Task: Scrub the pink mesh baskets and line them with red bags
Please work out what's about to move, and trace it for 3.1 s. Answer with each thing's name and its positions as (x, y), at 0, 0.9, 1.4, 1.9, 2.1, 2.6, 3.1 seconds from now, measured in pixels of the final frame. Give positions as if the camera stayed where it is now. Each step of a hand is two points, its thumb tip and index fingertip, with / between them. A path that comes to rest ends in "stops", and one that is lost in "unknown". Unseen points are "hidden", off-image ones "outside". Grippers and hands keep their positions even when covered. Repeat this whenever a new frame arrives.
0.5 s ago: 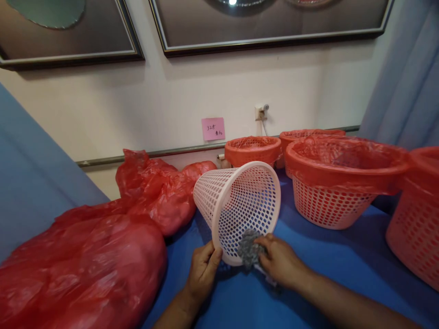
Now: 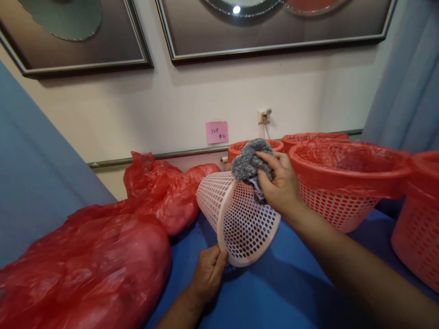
pale pink mesh basket: (239, 213) (237, 213) (237, 206) (244, 209) (247, 211) (230, 196) (254, 187)
grey cleaning cloth: (251, 164) (276, 186) (276, 283) (230, 257) (253, 286) (283, 243) (243, 291)
left hand: (228, 251)/(231, 267) (234, 260)/(237, 272) (235, 255)/(239, 270) unknown
right hand: (260, 174)/(252, 158) (279, 183)/(275, 178) (260, 261)/(260, 270) (254, 263)/(234, 255) (271, 284)/(261, 289) (294, 244)/(284, 233) (263, 297)/(243, 273)

